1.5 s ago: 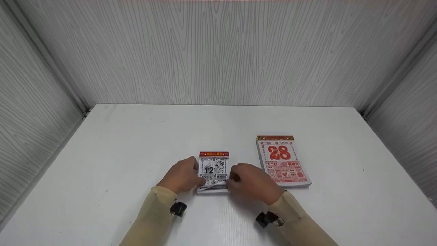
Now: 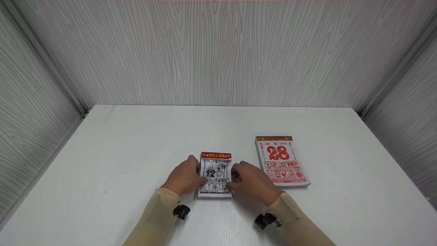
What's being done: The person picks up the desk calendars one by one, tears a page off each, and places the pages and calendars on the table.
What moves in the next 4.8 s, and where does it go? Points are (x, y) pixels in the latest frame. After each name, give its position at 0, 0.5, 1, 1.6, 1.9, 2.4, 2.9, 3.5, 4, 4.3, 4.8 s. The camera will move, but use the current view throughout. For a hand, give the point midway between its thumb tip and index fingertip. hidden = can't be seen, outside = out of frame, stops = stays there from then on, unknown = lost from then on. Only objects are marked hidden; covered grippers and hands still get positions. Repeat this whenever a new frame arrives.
small black-and-white tear-off calendar: (215, 175) (218, 169) (227, 150) (229, 154) (232, 157) (233, 158) (234, 159) (234, 157) (231, 159) (228, 157) (228, 158)
left hand: (201, 172) (203, 164) (212, 143) (216, 143) (218, 146) (221, 143) (219, 141) (218, 137) (217, 138) stops
right hand: (227, 180) (229, 172) (236, 151) (238, 145) (241, 141) (241, 141) (240, 141) (240, 139) (245, 137) (227, 155) (216, 174)

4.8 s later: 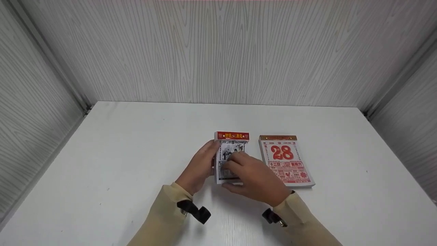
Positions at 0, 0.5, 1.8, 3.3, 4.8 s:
right hand: (219, 173) (221, 174) (235, 150) (227, 152) (229, 148)

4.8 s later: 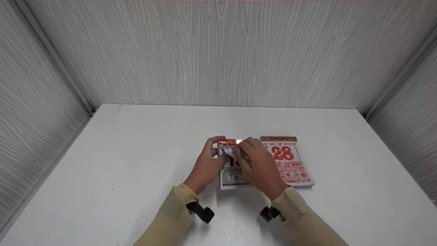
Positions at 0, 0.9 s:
right hand: (230, 148) (227, 132)

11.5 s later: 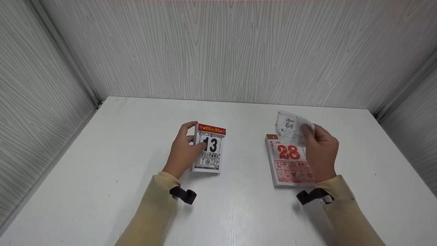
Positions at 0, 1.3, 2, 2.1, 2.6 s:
small black-and-white tear-off calendar: (209, 148) (198, 152) stops
thin calendar page numbered 12: (292, 128) (289, 130) (287, 137) (286, 137) (271, 145)
left hand: (199, 129) (196, 144) (202, 152) stops
right hand: (298, 122) (295, 123) (290, 127) (289, 127) (274, 130)

